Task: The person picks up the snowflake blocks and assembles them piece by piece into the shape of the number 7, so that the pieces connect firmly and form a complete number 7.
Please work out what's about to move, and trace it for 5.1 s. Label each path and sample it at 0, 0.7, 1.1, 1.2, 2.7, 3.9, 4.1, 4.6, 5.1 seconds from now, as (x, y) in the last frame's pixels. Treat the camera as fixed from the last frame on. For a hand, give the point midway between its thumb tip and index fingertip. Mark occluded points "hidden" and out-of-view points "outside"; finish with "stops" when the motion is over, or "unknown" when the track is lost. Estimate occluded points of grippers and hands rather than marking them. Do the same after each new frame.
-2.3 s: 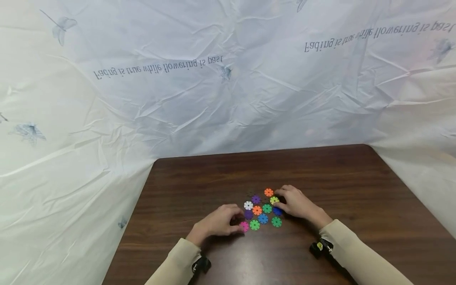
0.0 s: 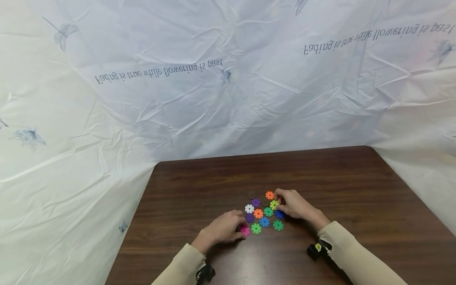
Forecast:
pink snowflake block: (245, 230) (244, 228) (244, 228) (243, 226) (236, 208) (238, 204) (239, 204) (240, 204) (243, 203)
yellow snowflake block: (274, 205) (271, 203) (271, 202) (271, 200) (264, 197) (258, 195) (258, 195) (256, 196) (253, 198)
left hand: (247, 236) (245, 234) (246, 234) (245, 232) (241, 212) (242, 207) stops
right hand: (277, 206) (273, 205) (272, 202) (272, 201) (267, 197) (262, 194) (262, 195) (260, 195) (256, 197)

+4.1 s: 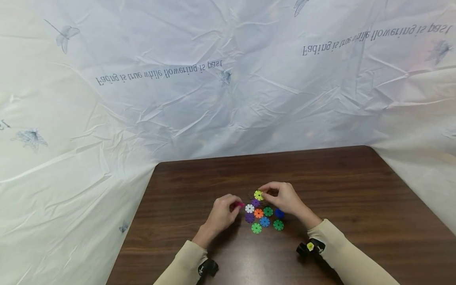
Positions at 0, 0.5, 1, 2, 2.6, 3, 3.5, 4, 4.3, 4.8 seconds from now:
yellow snowflake block: (259, 196) (257, 196) (254, 199) (253, 202) stops
right hand: (263, 195) (261, 196) (257, 198) (256, 201) (255, 202) (255, 202) (255, 202) (254, 200) (258, 197) (264, 198)

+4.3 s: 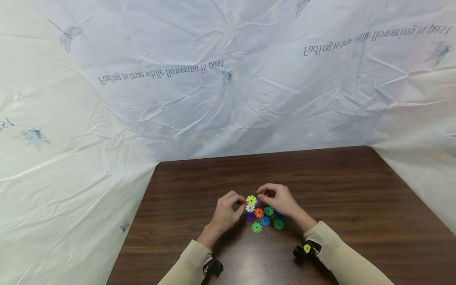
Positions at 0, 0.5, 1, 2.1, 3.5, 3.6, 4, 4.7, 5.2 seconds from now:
green snowflake block: (269, 211) (269, 211) (269, 211) (269, 211) (269, 211) (269, 211) (269, 211) (267, 206) (264, 202)
right hand: (260, 197) (265, 198) (267, 198) (268, 202) (268, 213) (268, 213) (268, 214) (268, 206) (267, 201)

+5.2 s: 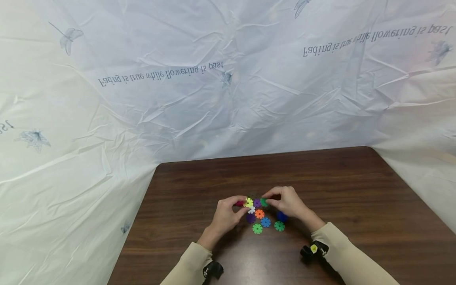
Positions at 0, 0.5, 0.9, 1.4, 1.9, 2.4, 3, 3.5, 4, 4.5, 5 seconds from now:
green snowflake block: (264, 203) (260, 200) (258, 200) (257, 202) (255, 202) stops
right hand: (266, 201) (264, 200) (262, 200) (262, 201) (260, 202) stops

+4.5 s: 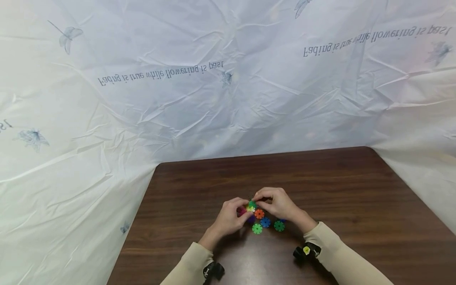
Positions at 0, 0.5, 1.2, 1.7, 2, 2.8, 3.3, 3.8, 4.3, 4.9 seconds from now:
brown snowflake block: hidden hidden (265, 205) (265, 205) (265, 205) (265, 205) (265, 205) (264, 202) (263, 200) (260, 196)
right hand: (256, 205) (257, 202) (260, 194) (264, 196) (264, 197) (265, 206) (266, 207) (266, 205) (266, 203) (265, 197)

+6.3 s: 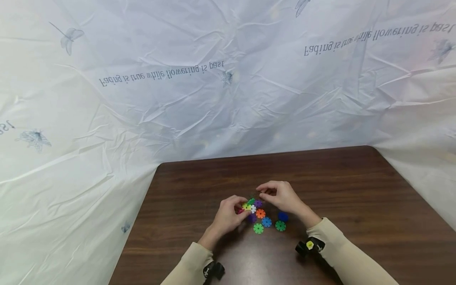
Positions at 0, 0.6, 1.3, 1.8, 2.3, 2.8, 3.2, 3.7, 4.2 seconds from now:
yellow snowflake block: (247, 207) (248, 209) (247, 207) (248, 207) (245, 208) (241, 205) (239, 206) stops
green snowflake block: (251, 202) (251, 203) (250, 202) (250, 201) (249, 203) (244, 199) (242, 201) stops
brown snowflake block: (256, 194) (254, 196) (253, 198) (253, 198) (251, 197) (246, 193) (244, 195) stops

